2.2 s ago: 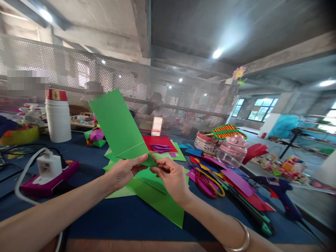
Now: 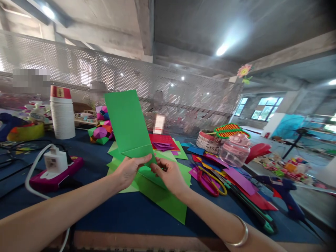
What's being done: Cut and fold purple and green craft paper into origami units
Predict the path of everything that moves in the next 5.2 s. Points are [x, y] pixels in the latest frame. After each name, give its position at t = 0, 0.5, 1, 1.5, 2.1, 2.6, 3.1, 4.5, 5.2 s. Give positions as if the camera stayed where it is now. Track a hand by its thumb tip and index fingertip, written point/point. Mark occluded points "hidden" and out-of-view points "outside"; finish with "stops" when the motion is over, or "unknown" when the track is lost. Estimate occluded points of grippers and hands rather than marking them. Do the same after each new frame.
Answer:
folded green paper strip: [130, 129] [141, 132] [137, 129] [142, 132] [142, 135] [142, 133] [144, 134] [146, 133] [138, 132]
left hand: [155, 155]/[151, 154] [161, 162]/[155, 166] [160, 162]/[156, 162] [157, 157]/[148, 166] [155, 155]/[137, 162] [153, 154]/[136, 160] [148, 149]/[134, 157] [140, 141]/[136, 148] [159, 162]/[156, 162]
right hand: [150, 165]/[154, 171] [152, 163]/[160, 172] [153, 163]/[161, 172] [154, 162]/[162, 171] [155, 163]/[162, 170] [155, 163]/[161, 170] [156, 162]/[161, 170] [158, 161]/[163, 169] [154, 164]/[160, 170]

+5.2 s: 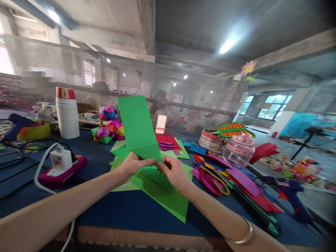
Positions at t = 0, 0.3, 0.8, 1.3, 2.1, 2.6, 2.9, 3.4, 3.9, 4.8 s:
folded green paper strip: [139, 132] [144, 133] [145, 133] [147, 132] [148, 137] [149, 137] [150, 144] [148, 140] [148, 142] [159, 136]
left hand: [159, 161]/[156, 161] [148, 149]/[142, 153] [147, 147]/[136, 153] [144, 144]/[144, 143] [142, 148]/[142, 145] [144, 149]/[145, 146] [143, 152]/[146, 145] [145, 154]/[147, 144] [146, 154]/[147, 144] [150, 157]/[153, 157]
right hand: [154, 163]/[161, 169] [160, 158]/[165, 166] [160, 158]/[167, 165] [161, 160]/[166, 167] [166, 160]/[162, 146] [165, 158]/[159, 151] [164, 159]/[158, 155] [166, 160]/[160, 157] [167, 160]/[159, 156] [161, 156]/[169, 165]

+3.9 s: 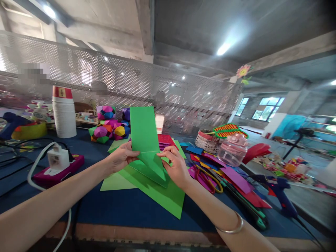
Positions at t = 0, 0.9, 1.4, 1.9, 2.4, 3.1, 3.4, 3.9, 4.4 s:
folded green paper strip: [146, 141] [157, 136] [154, 140] [153, 141] [148, 138] [152, 137] [150, 137] stops
left hand: [143, 153]/[145, 144] [148, 156]/[150, 156] [150, 161]/[153, 158] [151, 159]/[152, 158] [154, 164]/[152, 174] [155, 163]/[146, 175] [156, 162]/[149, 171] stops
right hand: [164, 160]/[157, 156] [158, 156]/[166, 164] [158, 156]/[166, 156] [158, 156]/[162, 164] [158, 158]/[167, 167] [153, 161]/[156, 170] [154, 160]/[163, 166] stops

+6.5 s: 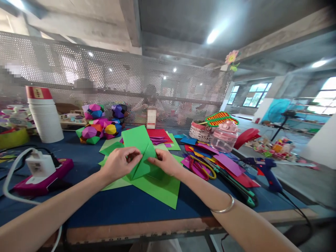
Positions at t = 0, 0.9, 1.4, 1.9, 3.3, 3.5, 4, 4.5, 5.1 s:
folded green paper strip: [141, 150] [150, 150] [168, 148] [163, 147] [151, 172] [151, 174] [150, 177] stops
red and yellow scissors: [201, 165] [201, 165] [201, 165] [201, 165] [201, 165] [197, 164] [141, 178] [147, 173] [180, 166]
left hand: [142, 156]/[140, 158] [142, 164]/[141, 165] [144, 170]/[148, 177] [144, 171]/[147, 178] [154, 178]/[155, 176] [150, 184]/[160, 175] [148, 183]/[158, 177] [147, 181]/[156, 180] [148, 180]/[160, 172]
right hand: [147, 159]/[148, 159] [171, 155]/[171, 148] [238, 186]/[236, 180] [241, 183]/[235, 173] [201, 168]/[199, 162] [203, 168]/[199, 156] [149, 168]/[156, 162] [148, 172]/[151, 163] [178, 164]/[176, 157]

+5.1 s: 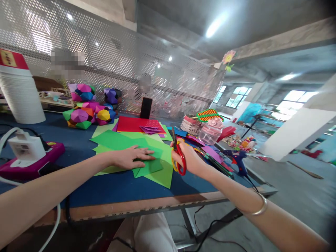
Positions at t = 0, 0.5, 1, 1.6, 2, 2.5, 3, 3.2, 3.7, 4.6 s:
folded green paper strip: [148, 162] [148, 162] [148, 162] [148, 162] [148, 162] [148, 162] [148, 162] [148, 162] [148, 162] [141, 171]
red and yellow scissors: [177, 154] [188, 152] stops
left hand: [146, 165]/[156, 159] [145, 167]/[158, 159] [146, 169]/[159, 158] [146, 165]/[155, 161] [146, 163]/[154, 161] [144, 167]/[153, 154] [144, 167]/[154, 162] [141, 163]/[158, 155] [144, 164]/[158, 156] [148, 159]/[151, 142]
right hand: [173, 152]/[172, 146] [167, 128]/[167, 125] [145, 109]/[149, 108] [144, 109]/[148, 109] [149, 111]/[152, 110] [152, 109]/[154, 108] [156, 111]/[158, 111] [160, 113]/[161, 112] [202, 150]/[198, 150] [218, 164]/[220, 154]

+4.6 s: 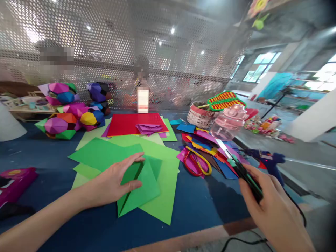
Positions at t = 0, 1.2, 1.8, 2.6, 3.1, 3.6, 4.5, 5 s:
folded green paper strip: [139, 185] [140, 189] [141, 186] [139, 189] [138, 188] [129, 187] stops
black and green utility knife: [244, 174] [189, 213] [187, 220] [184, 237] [179, 240] [176, 240] [166, 242] [160, 246]
flat green paper strip: [113, 157] [113, 157] [113, 157] [113, 157] [113, 157] [103, 164] [96, 169] [96, 169]
left hand: [140, 180]/[144, 153] [147, 206]/[167, 190] [150, 203]/[167, 189] [151, 206]/[168, 189] [152, 205]/[167, 189] [149, 204]/[159, 182] [147, 203]/[159, 178] [147, 202]/[159, 178]
right hand: [242, 182]/[244, 165] [217, 230]/[184, 207] [210, 238]/[178, 212] outside/[177, 226] outside/[173, 229] outside/[171, 225] outside/[164, 226] outside/[158, 234]

